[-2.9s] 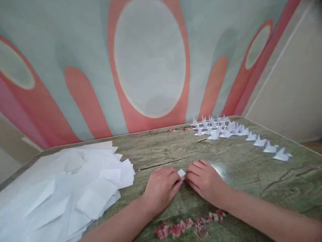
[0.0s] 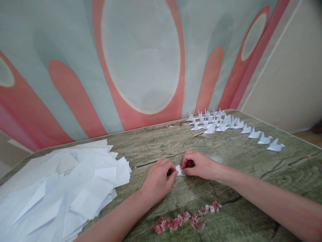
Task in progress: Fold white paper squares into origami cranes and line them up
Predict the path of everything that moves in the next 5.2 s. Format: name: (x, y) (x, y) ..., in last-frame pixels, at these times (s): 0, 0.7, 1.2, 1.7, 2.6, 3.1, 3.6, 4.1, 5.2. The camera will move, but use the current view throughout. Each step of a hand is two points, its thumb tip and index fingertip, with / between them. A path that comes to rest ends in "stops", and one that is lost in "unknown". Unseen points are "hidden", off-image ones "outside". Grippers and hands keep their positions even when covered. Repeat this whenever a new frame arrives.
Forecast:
left hand: (175, 173)/(176, 175) (176, 173)/(175, 175) (175, 173)/(176, 175) (174, 173)/(176, 174) (175, 172)/(176, 172) (174, 172)/(176, 170) (174, 173)/(176, 171) (174, 173)/(174, 170) (173, 186)/(179, 178)
right hand: (184, 173)/(184, 170) (184, 171)/(184, 173) (182, 174)/(183, 173) (183, 174)/(183, 173) (182, 174)/(183, 172) (190, 175)/(180, 174) (188, 184)/(180, 179) (192, 183)/(183, 178) (189, 182)/(188, 183)

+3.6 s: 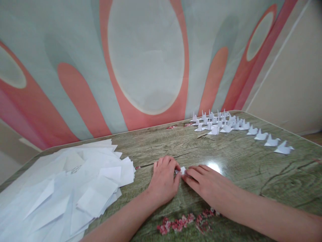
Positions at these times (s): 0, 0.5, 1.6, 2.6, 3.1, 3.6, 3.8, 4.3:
left hand: (179, 173)/(180, 172) (178, 173)/(178, 171) (178, 187)/(183, 179) (184, 182)/(187, 173) (182, 180)/(186, 177) (179, 180)/(182, 180) (178, 179)/(183, 178) (179, 176)/(182, 176)
right hand: (193, 185)/(184, 180) (197, 184)/(188, 179) (193, 183)/(192, 183) (193, 177)/(185, 176) (190, 179)/(187, 179) (192, 177)/(188, 177) (190, 178)/(185, 178) (189, 172)/(186, 175)

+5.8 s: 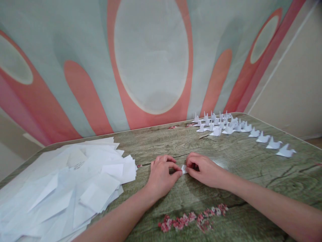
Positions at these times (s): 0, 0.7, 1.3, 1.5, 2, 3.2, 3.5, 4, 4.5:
left hand: (181, 173)/(182, 173) (181, 185)/(185, 174) (186, 192)/(184, 174) (187, 194)/(184, 174) (188, 193)/(184, 174) (189, 192)/(186, 175) (189, 192)/(186, 174) (189, 192)/(186, 176) (187, 190)/(187, 174)
right hand: (190, 169)/(190, 172) (190, 168)/(190, 171) (190, 169)/(190, 172) (189, 169)/(190, 172) (188, 169)/(190, 172) (192, 166)/(189, 165) stops

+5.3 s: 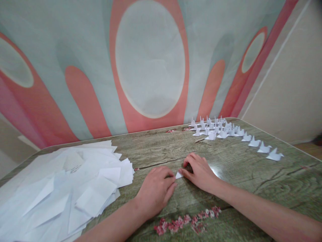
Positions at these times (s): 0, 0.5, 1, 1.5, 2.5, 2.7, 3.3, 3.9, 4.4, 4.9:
small folded white paper: (179, 175) (180, 172) (183, 168) (184, 167) (182, 164) (182, 168) (182, 169) (180, 167) (181, 168) (183, 165)
left hand: (176, 185)/(178, 184) (179, 173)/(175, 174) (182, 172)/(179, 173) (182, 170)/(181, 175) (179, 163)/(180, 170) (180, 163)/(179, 170) (181, 166)/(181, 170) (178, 162)/(179, 167) (182, 167)/(180, 169) (181, 165)/(178, 164)
right hand: (181, 169)/(185, 168) (182, 169)/(185, 169) (183, 168)/(185, 173) (184, 167)/(185, 172) (186, 163)/(187, 169) (184, 166)/(186, 173) (184, 167)/(186, 170) (184, 167)/(185, 172) (184, 166)/(185, 172) (186, 162)/(185, 168)

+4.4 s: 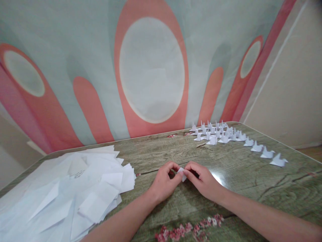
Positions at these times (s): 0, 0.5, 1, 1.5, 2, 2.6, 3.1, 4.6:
small folded white paper: (182, 174) (184, 171) (182, 167) stops
left hand: (183, 173)/(181, 175) (182, 171)/(179, 170) (179, 168)/(182, 164) stops
right hand: (185, 172)/(186, 178) (187, 168)/(186, 174) (188, 167)/(181, 163) stops

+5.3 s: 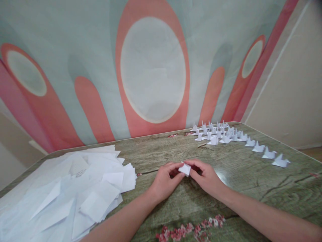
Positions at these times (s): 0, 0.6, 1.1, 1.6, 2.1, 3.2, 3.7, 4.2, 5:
small folded white paper: (185, 169) (183, 174) (181, 175) (183, 175) (182, 176) (180, 177) stops
left hand: (185, 174)/(187, 166) (185, 180)/(185, 169) (179, 179)/(183, 172) (177, 174)/(177, 175) (180, 174)/(180, 175) (177, 174)/(181, 172) (176, 175)/(181, 175) (175, 180)/(180, 178) (173, 179)/(179, 178)
right hand: (189, 170)/(183, 164) (189, 174)/(184, 173) (188, 176)/(184, 174) (185, 179)/(185, 176) (186, 178)/(185, 176) (185, 173)/(183, 176) (184, 175)/(180, 175) (185, 179)/(180, 176) (184, 183)/(179, 177)

